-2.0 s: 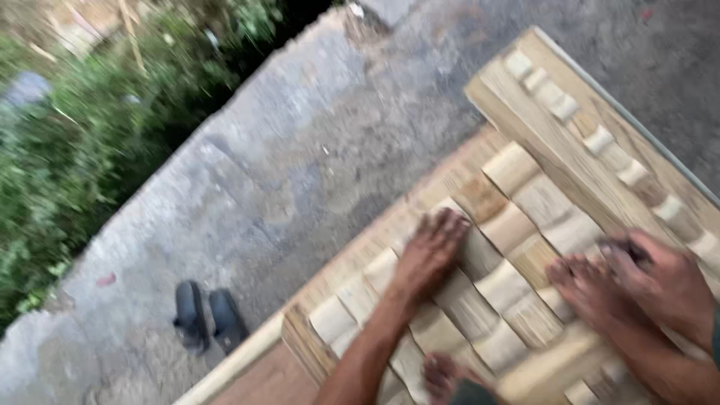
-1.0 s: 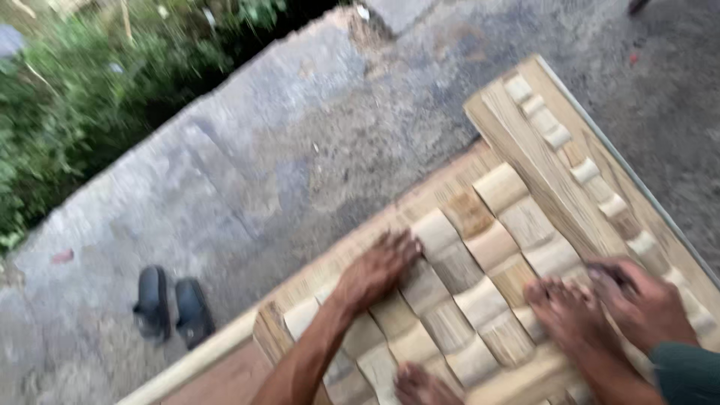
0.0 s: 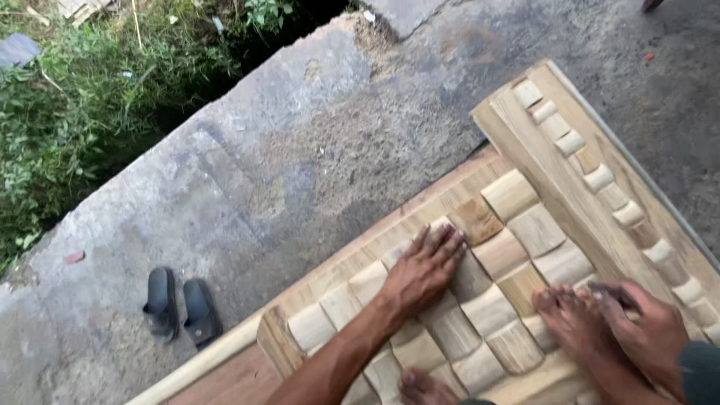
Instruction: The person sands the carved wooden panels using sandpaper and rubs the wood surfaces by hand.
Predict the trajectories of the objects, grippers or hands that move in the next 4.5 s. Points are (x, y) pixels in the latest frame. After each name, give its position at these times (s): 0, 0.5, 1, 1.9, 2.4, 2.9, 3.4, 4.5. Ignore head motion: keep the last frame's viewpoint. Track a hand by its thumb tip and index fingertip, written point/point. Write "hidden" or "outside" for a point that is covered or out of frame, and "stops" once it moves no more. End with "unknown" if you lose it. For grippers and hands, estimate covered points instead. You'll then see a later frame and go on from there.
small maroon sandpaper piece: (449, 235) (446, 243) (425, 254) (459, 224) (452, 234) (431, 258) (461, 241) (431, 249)
left hand: (437, 273)/(456, 245) (446, 289)/(453, 252) (445, 295)/(445, 253) (458, 263)/(463, 229) (446, 266)/(462, 235) (438, 286)/(451, 257) (453, 273)/(469, 247) (469, 324)/(441, 298)
right hand: (608, 293)/(606, 278) (613, 285)/(612, 273) (602, 291)/(604, 279) (592, 285)/(588, 270) (591, 280)/(587, 265) (589, 272)/(583, 259) (570, 283)/(564, 271) (445, 257)/(437, 237)

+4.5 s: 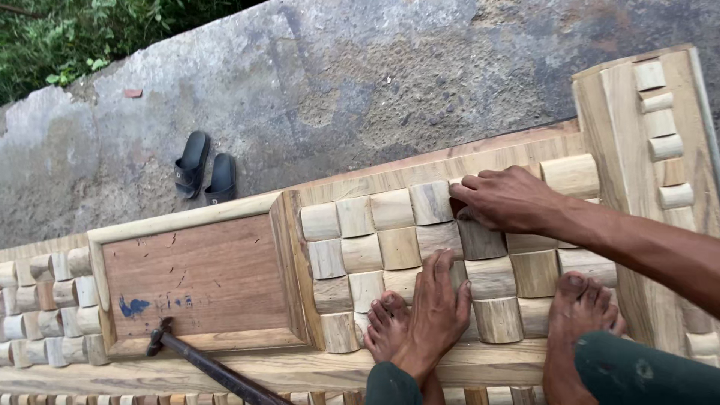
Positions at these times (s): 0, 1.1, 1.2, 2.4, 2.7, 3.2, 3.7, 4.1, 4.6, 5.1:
small maroon sandpaper piece: (458, 205) (469, 209) (490, 194) (460, 194) (475, 197) (455, 214) (492, 209) (463, 194) (536, 203) (500, 258)
left hand: (465, 284)/(450, 251) (448, 277)/(441, 249) (446, 277)/(439, 248) (440, 272)/(424, 239) (435, 276)/(421, 242) (434, 280)/(422, 247) (433, 281)/(419, 248) (435, 283)/(419, 248) (449, 268)/(437, 242) (480, 228)/(493, 244)
right hand: (469, 217)/(469, 196) (484, 207)/(475, 199) (492, 204)/(489, 195) (468, 206)/(471, 195) (471, 208)/(471, 197) (455, 213)/(458, 203) (476, 207)/(476, 194) (459, 209)/(462, 198) (529, 210)/(530, 203) (511, 302)/(494, 246)

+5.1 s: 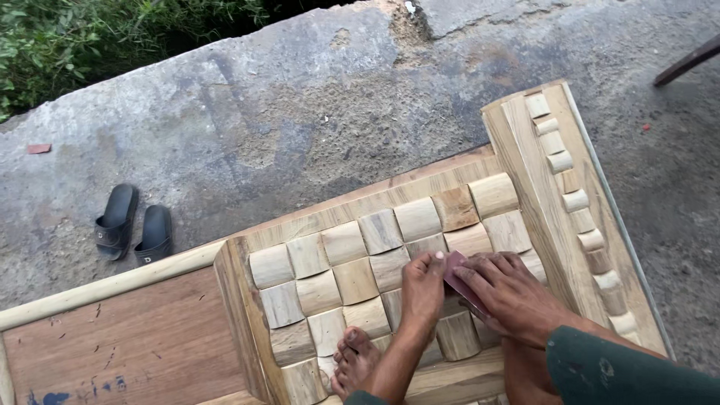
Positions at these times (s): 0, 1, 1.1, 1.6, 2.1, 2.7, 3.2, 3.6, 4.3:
small maroon sandpaper piece: (460, 276) (455, 212) (449, 210) (449, 222) (447, 229) (470, 222) (457, 214) (453, 216) (450, 214)
left hand: (441, 251)/(453, 264) (423, 253)/(414, 234) (422, 253)/(412, 232) (421, 255)/(413, 233) (419, 253)/(411, 233) (418, 255)/(410, 234) (415, 252)/(406, 233) (414, 256)/(409, 237) (412, 258)/(406, 240)
right hand: (475, 314)/(455, 265) (455, 239)/(450, 207) (455, 234)/(454, 198) (457, 240)/(455, 203) (461, 253)/(450, 221) (456, 252)/(456, 220) (452, 214)/(468, 201) (449, 214)/(463, 214) (445, 216)/(457, 213)

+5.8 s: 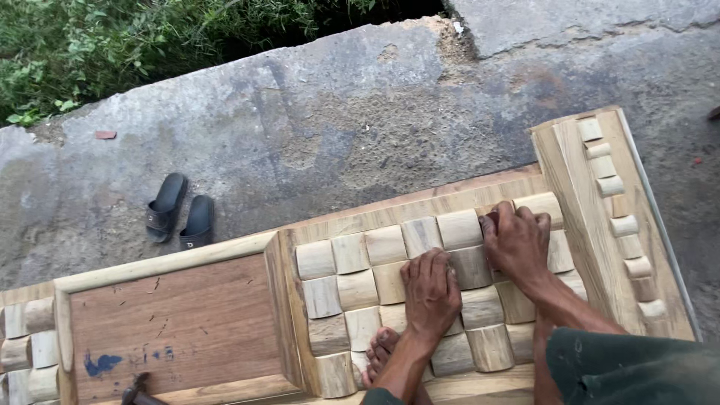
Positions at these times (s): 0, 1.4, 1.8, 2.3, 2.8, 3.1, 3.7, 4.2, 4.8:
small maroon sandpaper piece: (491, 220) hidden hidden (495, 217) (499, 238) (502, 241) (493, 223) (496, 230) (500, 237)
left hand: (450, 272)/(447, 254) (443, 277)/(434, 260) (428, 265)/(419, 253) (448, 284)/(442, 266) (445, 279)/(441, 261) stops
right hand: (483, 222)/(495, 219) (477, 241)/(489, 231) (477, 262)/(491, 250) (489, 226)/(507, 217) (482, 228)/(499, 219) (485, 231)/(502, 221) (484, 235)/(494, 223) (485, 229)/(498, 220) (483, 222)/(503, 215)

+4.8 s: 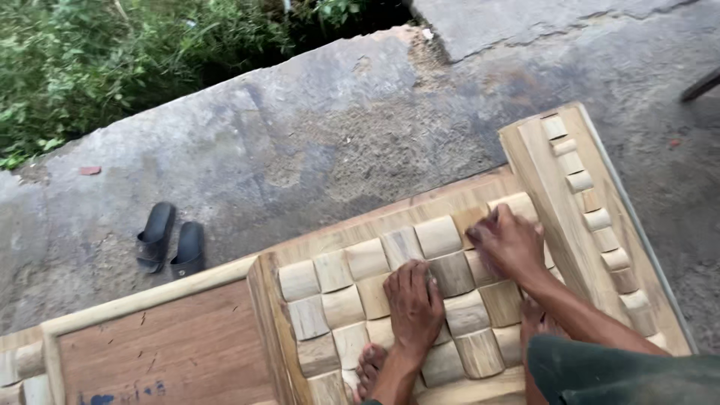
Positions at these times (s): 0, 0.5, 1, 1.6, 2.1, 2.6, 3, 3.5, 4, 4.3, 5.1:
small maroon sandpaper piece: (480, 231) (477, 221) (484, 230) (497, 218) (494, 215) (485, 200) (483, 200) (488, 207) (480, 196) (480, 206) (477, 231)
left hand: (429, 278)/(422, 260) (451, 262)/(440, 247) (484, 240)/(492, 246) (368, 225)/(354, 205) (341, 213)/(328, 195) (372, 277)/(361, 260) (352, 277)/(338, 262) (360, 267)/(346, 252) (358, 274)/(347, 259) (363, 276)/(352, 260) (364, 277)/(355, 262)
right hand: (462, 218)/(481, 208) (462, 206)/(488, 197) (492, 276)/(493, 224) (503, 243)/(500, 211) (501, 243)/(504, 202) (493, 226)/(493, 194) (495, 231)/(493, 197) (490, 219)/(485, 190) (487, 224)/(484, 196) (489, 233)/(484, 203) (487, 256)/(471, 218)

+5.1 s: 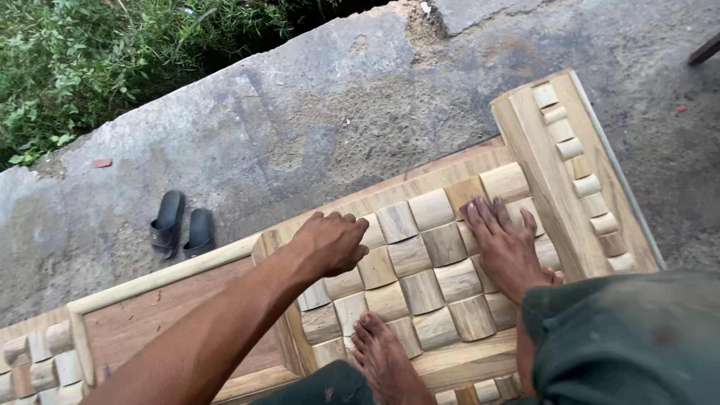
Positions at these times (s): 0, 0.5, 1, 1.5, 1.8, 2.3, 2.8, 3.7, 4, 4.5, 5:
small maroon sandpaper piece: (471, 210) (460, 195) (465, 200) (464, 207) (468, 213) (467, 182) (462, 179) (480, 194) (475, 185) (470, 179) (491, 183)
right hand: (482, 234)/(466, 197) (478, 228)/(461, 193) (486, 234)/(465, 196) (483, 232)/(460, 196) (484, 234)/(466, 198) (482, 216)/(469, 182) (468, 211)/(463, 182) (484, 216)/(481, 191) (483, 201)/(480, 181) (483, 206)/(479, 188) (495, 188)/(498, 189)

